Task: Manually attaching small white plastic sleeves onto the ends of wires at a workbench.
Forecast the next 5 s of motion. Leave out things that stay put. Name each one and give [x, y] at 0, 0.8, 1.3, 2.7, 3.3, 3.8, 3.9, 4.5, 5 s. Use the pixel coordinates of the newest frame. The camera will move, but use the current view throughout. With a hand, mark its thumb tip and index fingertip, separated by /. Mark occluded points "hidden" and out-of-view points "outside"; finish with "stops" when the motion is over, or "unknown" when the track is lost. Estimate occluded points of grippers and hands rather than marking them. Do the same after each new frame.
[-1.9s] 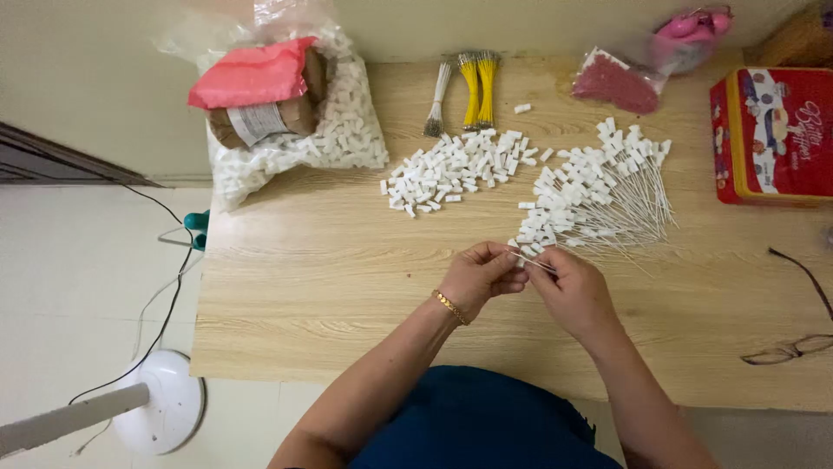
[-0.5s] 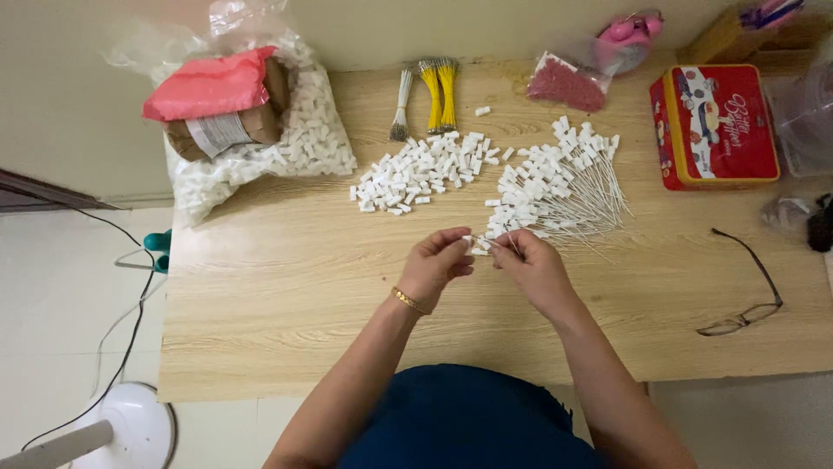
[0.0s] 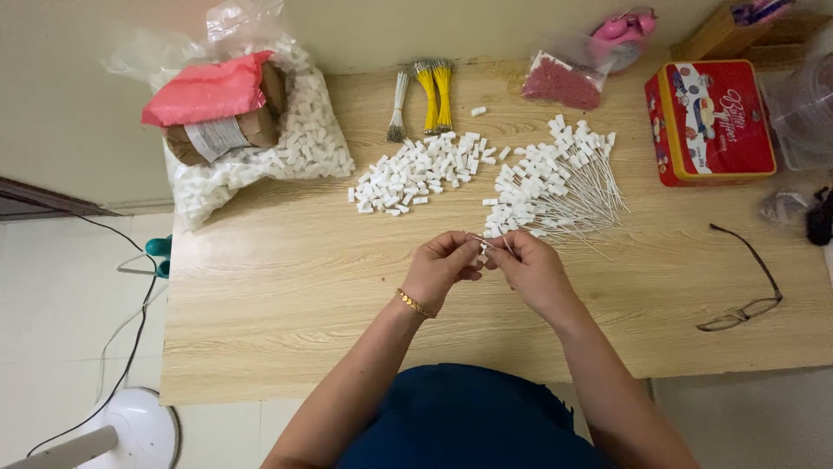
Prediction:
few loose white wires: [500, 246] [512, 246] [512, 246] [508, 249] [526, 253] [531, 233] [523, 234] [504, 244] [515, 244]
white plastic sleeve: [470, 237] [477, 244] [468, 239] [479, 239] [505, 263] [508, 258] [508, 258] hidden hidden
white plastic sleeve: hidden hidden hidden hidden hidden hidden [448, 217] [479, 242] [475, 233]
left hand: [475, 244]/[476, 240] [474, 250]/[478, 227] [469, 247]/[475, 226] [489, 242]/[477, 236] [435, 218]/[429, 203] [426, 221]/[425, 212] [446, 229]/[442, 216] [471, 238]/[475, 232] [468, 233]/[470, 220]
right hand: [493, 251]/[491, 247] [500, 254]/[500, 248] [503, 252]/[503, 245] [500, 253]/[504, 258] [518, 253]/[511, 252] [528, 238]/[520, 226] [518, 237]/[509, 230] [502, 249]/[493, 241] [509, 251]/[503, 245]

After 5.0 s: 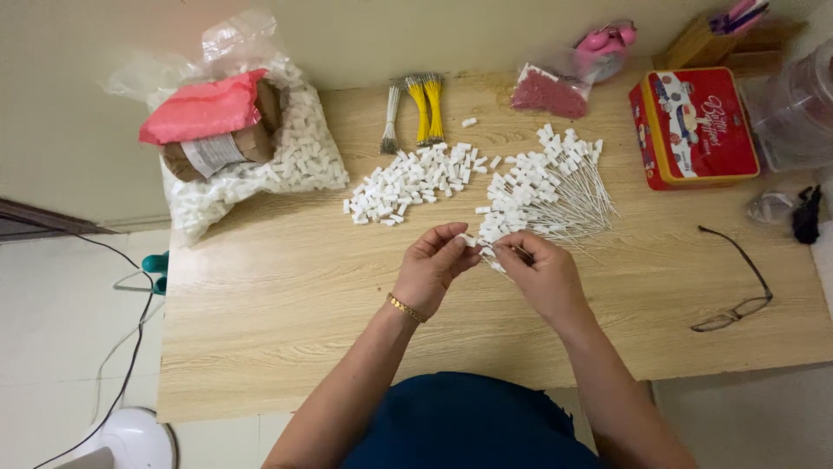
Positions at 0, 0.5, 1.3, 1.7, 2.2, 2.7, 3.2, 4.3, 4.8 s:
few loose white wires: [508, 250] [503, 252] [504, 254] [508, 262] [507, 249] [489, 250] [498, 253] [493, 244] hidden
white plastic sleeve: [469, 240] [467, 241] [477, 245] [496, 271] [496, 271] hidden hidden hidden hidden
white plastic sleeve: hidden hidden hidden hidden [395, 236] [459, 238] [463, 239] [472, 239] hidden
left hand: [461, 241]/[464, 227] [463, 247]/[464, 230] [470, 252]/[474, 239] [414, 242]/[421, 222] [398, 244]/[390, 241] [457, 238]/[458, 225] [461, 241]/[458, 231] [477, 241]/[470, 233] [472, 261]/[461, 239]
right hand: [501, 257]/[496, 251] [495, 256]/[492, 257] [497, 258]/[495, 257] [505, 268]/[500, 267] [502, 255]/[508, 247] [482, 256]/[484, 254] [489, 257]/[491, 254] [491, 251]/[489, 247] [498, 261]/[505, 242]

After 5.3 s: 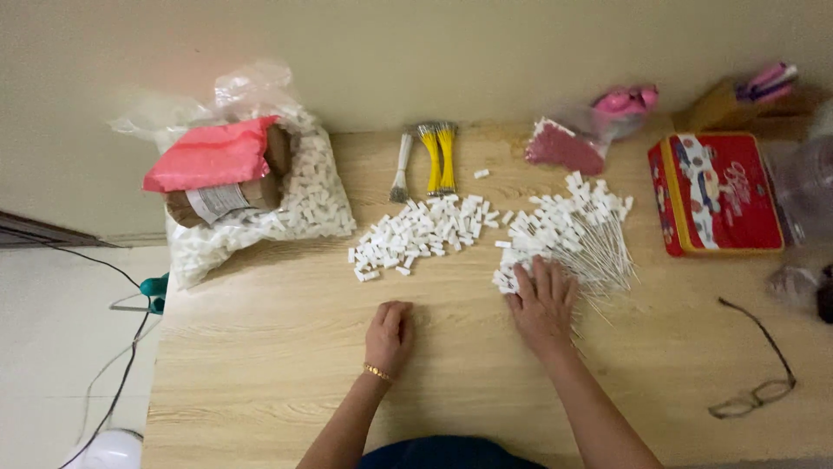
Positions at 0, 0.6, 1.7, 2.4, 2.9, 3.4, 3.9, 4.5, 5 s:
yellow wire bundle: [448, 158] [448, 158] [448, 158] [448, 158] [448, 158] [448, 158] [446, 154] [466, 154] [503, 159]
yellow wire bundle: [433, 159] [433, 159] [433, 159] [433, 159] [433, 159] [433, 159] [433, 159] [446, 145] [482, 153]
white wire bundle: [401, 168] [401, 168] [401, 168] [401, 168] [401, 168] [401, 168] [401, 168] [426, 161] [461, 160]
pile of white plastic sleeves: [420, 233] [420, 233] [404, 241] [343, 269] [333, 275] [341, 275] stops
left hand: [406, 322]/[412, 307] [410, 313]/[410, 303] [419, 264]/[405, 225] [351, 300]/[326, 265] [387, 305]/[379, 275] [400, 333]/[398, 298] [413, 339]/[410, 315] [419, 342]/[415, 320] [419, 341]/[416, 319]
right hand: [508, 295]/[517, 266] [474, 190]/[476, 179] [421, 239]/[424, 218] [401, 211]/[403, 196] [385, 243]/[386, 230] [470, 177]/[469, 173] [441, 157]/[442, 146] [425, 168]/[431, 149] [506, 147]/[514, 140]

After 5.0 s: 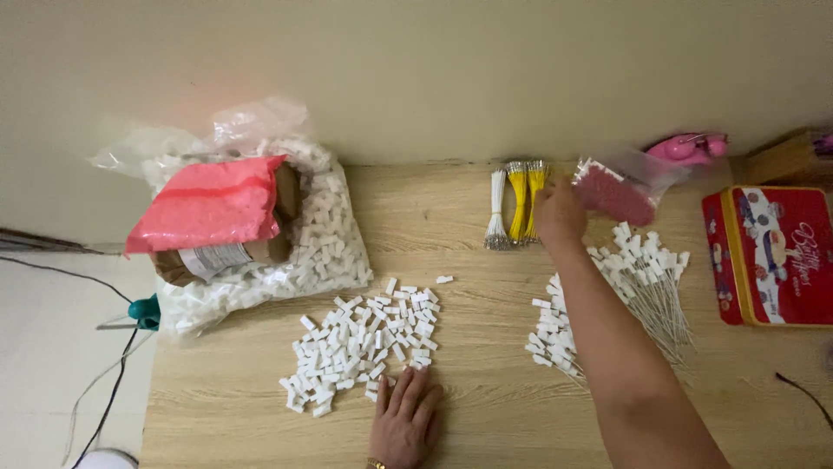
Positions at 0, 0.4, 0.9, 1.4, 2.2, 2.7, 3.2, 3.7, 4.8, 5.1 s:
yellow wire bundle: [536, 201] [548, 197] [533, 274] [463, 363] [442, 428] [403, 442] [441, 396] [496, 442] outside outside
left hand: [440, 411]/[438, 386] [437, 412]/[435, 389] [440, 402]/[430, 377] [461, 342]/[462, 328] [437, 410]/[445, 400] [395, 424]/[406, 415] [434, 380]/[434, 367] [480, 462]/[470, 446] outside/[522, 440] outside/[518, 436]
right hand: [543, 192]/[551, 183] [544, 195]/[550, 200] [544, 275]/[532, 257] [519, 376]/[503, 339] [469, 308]/[472, 295] [428, 273]/[441, 248] [457, 356]/[450, 331] [511, 452]/[508, 416] outside outside

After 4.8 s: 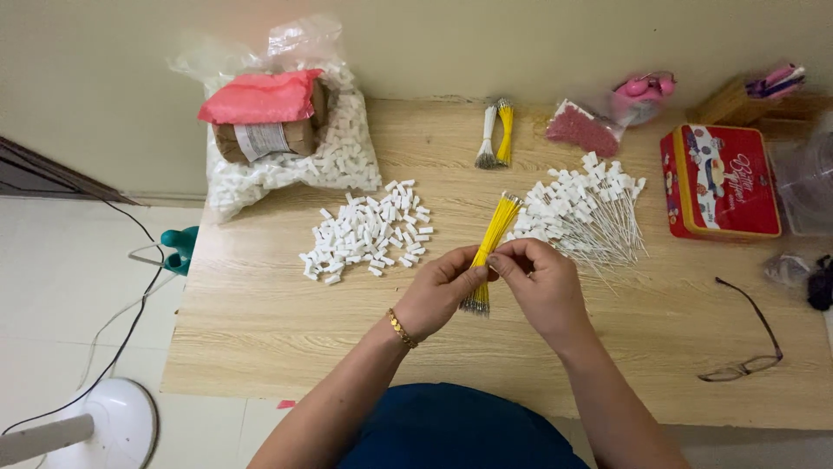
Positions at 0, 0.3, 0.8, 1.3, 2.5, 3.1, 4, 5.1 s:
left hand: [484, 273]/[491, 251] [486, 274]/[488, 248] [486, 274]/[489, 253] [485, 281]/[489, 264] [482, 273]/[489, 252] [470, 259]/[482, 251] [481, 285]/[483, 251] [472, 266]/[481, 246]
right hand: [489, 257]/[491, 258] [491, 258]/[492, 258] [494, 258]/[495, 258] [487, 266]/[500, 267] [497, 255]/[499, 255] [499, 253]/[494, 248] [500, 261]/[499, 262] [557, 237]/[541, 224]

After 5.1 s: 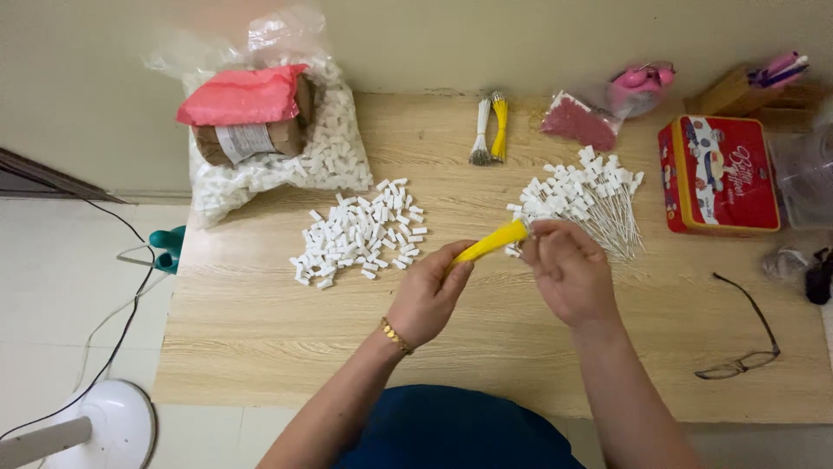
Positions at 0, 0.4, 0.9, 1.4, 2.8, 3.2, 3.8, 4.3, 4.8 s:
yellow wire bundle: [466, 257] [452, 258] [454, 251] [448, 243] [477, 279] [458, 257] [474, 277] [440, 253] [462, 261]
left hand: [466, 267]/[475, 246] [441, 260]/[461, 245] [437, 250]/[451, 243] [442, 247]/[450, 228] [472, 294]/[486, 269] [451, 258]/[463, 234] [468, 290]/[481, 267] [433, 252]/[444, 248] [464, 262]/[459, 245]
right hand: [553, 235]/[536, 222] [520, 237]/[510, 241] [472, 249]/[470, 248] [499, 253]/[493, 253] [516, 218]/[516, 214] [472, 260]/[470, 257] [517, 224]/[518, 221] [528, 134]/[529, 140] [512, 196]/[495, 169]

